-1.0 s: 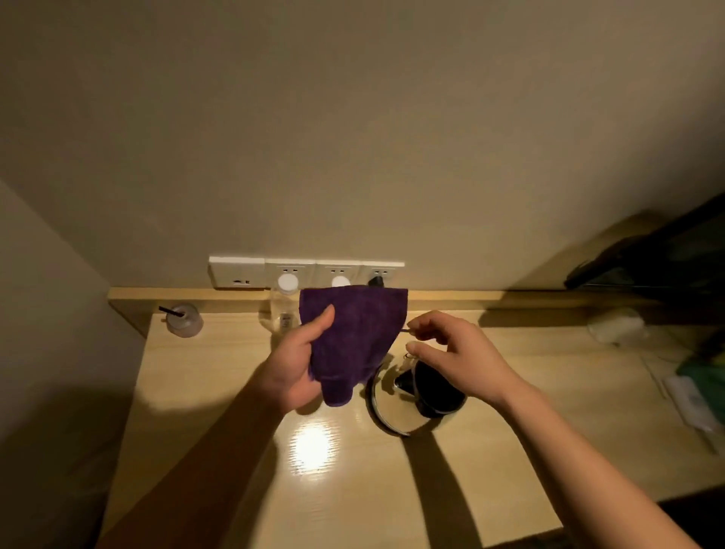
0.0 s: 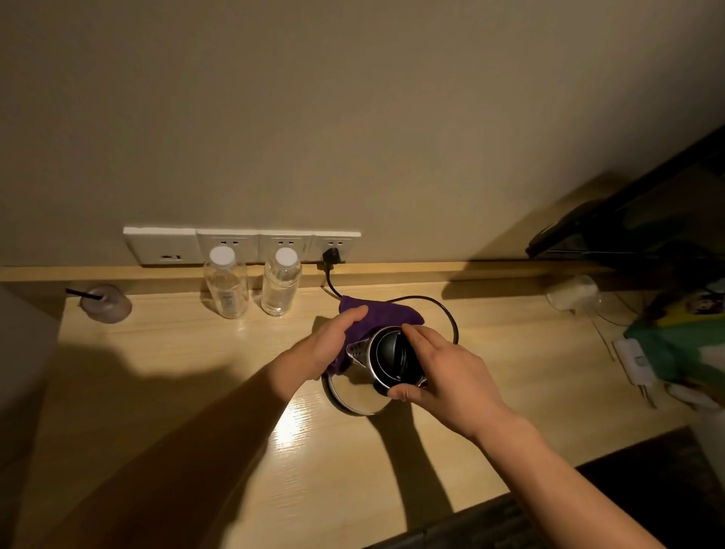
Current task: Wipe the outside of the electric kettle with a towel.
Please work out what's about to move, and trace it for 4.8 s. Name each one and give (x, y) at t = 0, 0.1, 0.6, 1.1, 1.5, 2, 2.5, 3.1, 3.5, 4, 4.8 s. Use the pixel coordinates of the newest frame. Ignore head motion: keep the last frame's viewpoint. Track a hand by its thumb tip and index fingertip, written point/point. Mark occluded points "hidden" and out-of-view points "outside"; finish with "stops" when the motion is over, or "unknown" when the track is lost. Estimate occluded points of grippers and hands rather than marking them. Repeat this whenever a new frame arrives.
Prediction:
purple towel: (372, 320) (372, 318) (348, 337) (334, 355) (346, 362) (339, 386) (327, 402) (262, 470) (184, 444) (151, 390) (163, 378)
steel electric kettle with black lid and handle: (379, 368) (379, 369) (377, 372) (383, 376) (386, 381) (383, 376) (380, 373) stops
left hand: (367, 306)/(384, 324) (362, 305)/(384, 319) (343, 325)/(359, 335) (334, 356)/(345, 354) (360, 371)/(353, 349) (370, 392)/(371, 377) (335, 402)/(351, 395) (225, 459)/(261, 421) (146, 445)/(165, 417) (107, 375)/(106, 355) (158, 394)/(141, 355)
right hand: (387, 387)/(402, 317) (382, 384)/(406, 318) (367, 374)/(410, 342) (378, 375)/(402, 359) (371, 366)/(411, 376) (370, 367)/(410, 372) (374, 369)/(409, 370) (304, 393)/(308, 373) (234, 395)/(230, 407) (200, 369)/(187, 366) (168, 397)/(184, 343)

